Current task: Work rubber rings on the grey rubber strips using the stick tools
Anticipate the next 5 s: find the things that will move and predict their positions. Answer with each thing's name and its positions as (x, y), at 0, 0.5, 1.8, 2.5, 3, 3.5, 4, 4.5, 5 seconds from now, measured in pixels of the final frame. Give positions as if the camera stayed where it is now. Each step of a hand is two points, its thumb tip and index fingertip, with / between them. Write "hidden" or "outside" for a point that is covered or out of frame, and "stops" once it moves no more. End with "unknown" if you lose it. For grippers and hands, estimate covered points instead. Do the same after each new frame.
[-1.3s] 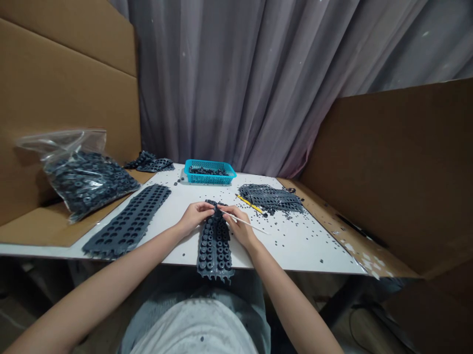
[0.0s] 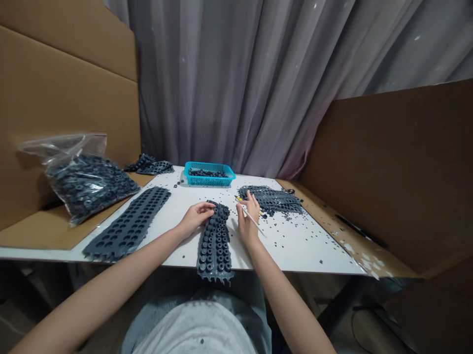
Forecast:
white stick tool: (253, 220) (244, 228) (245, 229) (242, 230) (238, 235) (254, 222) (244, 226) (240, 232) (255, 221)
right hand: (239, 205)/(237, 204) (221, 220)/(218, 219) (232, 210)/(229, 206) (221, 221)/(217, 219) (219, 221)/(214, 218) (238, 207)/(235, 204) (222, 219)/(218, 218) (220, 221)/(215, 218) (243, 205)/(241, 205)

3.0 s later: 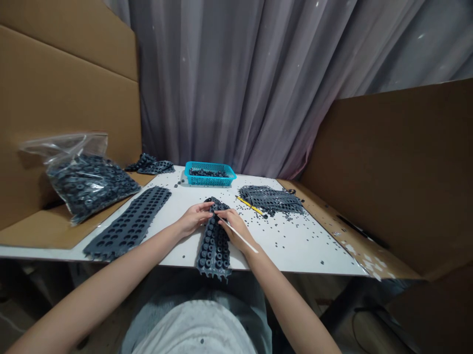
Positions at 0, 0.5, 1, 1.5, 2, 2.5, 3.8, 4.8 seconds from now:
grey rubber strip with rings: (214, 238) (214, 237) (213, 237) (213, 237) (213, 237) (213, 230) stops
white stick tool: (239, 235) (254, 222) (244, 227) (240, 232) (256, 221) (243, 228) (240, 234) (243, 229)
right hand: (219, 221)/(215, 218) (238, 207)/(235, 204) (222, 219)/(218, 218) (220, 221)/(215, 218) (243, 205)/(241, 205) (221, 219)/(218, 217) (225, 214)/(221, 213) (221, 221)/(217, 219)

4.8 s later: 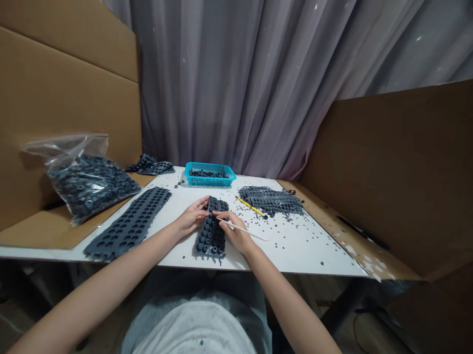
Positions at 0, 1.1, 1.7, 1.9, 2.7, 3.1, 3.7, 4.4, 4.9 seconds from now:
white stick tool: (243, 230) (238, 236) (241, 231) (239, 233) (239, 233) (238, 233) (243, 221) (237, 223) (240, 226)
left hand: (209, 214)/(211, 197) (210, 215)/(211, 198) (209, 214)/(210, 198) (209, 214)/(210, 198) (209, 214)/(210, 198) (210, 215)/(211, 199) (207, 220)/(213, 199) (206, 219)/(204, 222) (210, 218)/(210, 210)

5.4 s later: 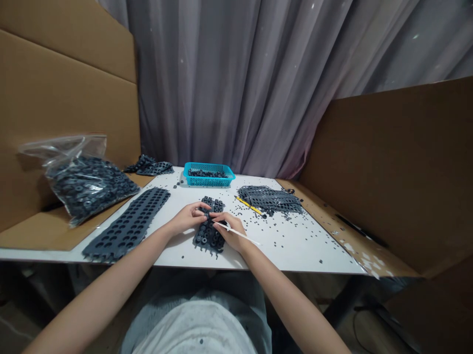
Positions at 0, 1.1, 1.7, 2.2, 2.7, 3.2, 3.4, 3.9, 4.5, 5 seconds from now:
white stick tool: (238, 233) (241, 230) (241, 233) (240, 229) (243, 234) (243, 233) (241, 233) (234, 248) (248, 231) (239, 237)
right hand: (215, 224)/(214, 224) (217, 223)/(216, 223) (217, 224)/(215, 223) (226, 211)/(223, 209) (218, 223)/(217, 223) (218, 223)/(217, 222) (217, 222)/(216, 222) (216, 219)/(213, 220) (223, 217)/(223, 218) (214, 226)/(213, 226)

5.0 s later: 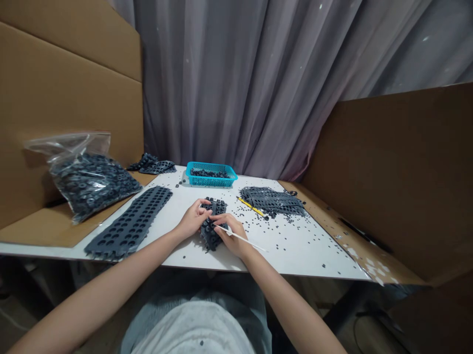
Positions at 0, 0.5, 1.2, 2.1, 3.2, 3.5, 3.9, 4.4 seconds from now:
white stick tool: (242, 239) (233, 253) (252, 223) (252, 231) (245, 241) (249, 230) (257, 220) (247, 226)
left hand: (213, 211)/(210, 206) (213, 211)/(208, 207) (214, 209)/(208, 205) (215, 216)/(214, 210) (217, 218)/(212, 213) (217, 221)/(213, 213) (216, 222)/(214, 212) (209, 226)/(212, 213)
right hand: (216, 227)/(215, 227) (212, 226)/(207, 225) (240, 207)/(238, 206) (226, 220)/(224, 221) (223, 224)/(216, 223) (235, 211)/(230, 208) (242, 207)/(241, 211) (240, 208)/(234, 206)

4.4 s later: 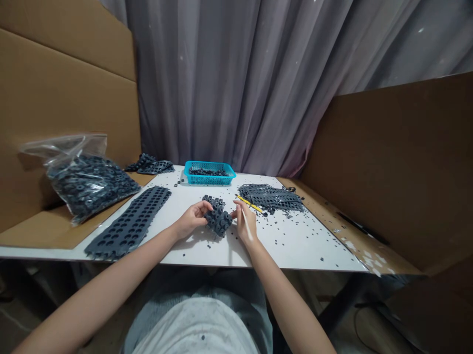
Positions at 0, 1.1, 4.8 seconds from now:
grey rubber strip with rings: (217, 216) (243, 174) (273, 198)
white stick tool: (245, 222) (254, 217) hidden
curled grey rubber strip with rings: (150, 164) (150, 164) (159, 130)
left hand: (208, 223)/(210, 211) (252, 156)/(258, 135) (160, 123)/(157, 123)
right hand: (238, 205)/(233, 203) (251, 202)/(258, 204) unknown

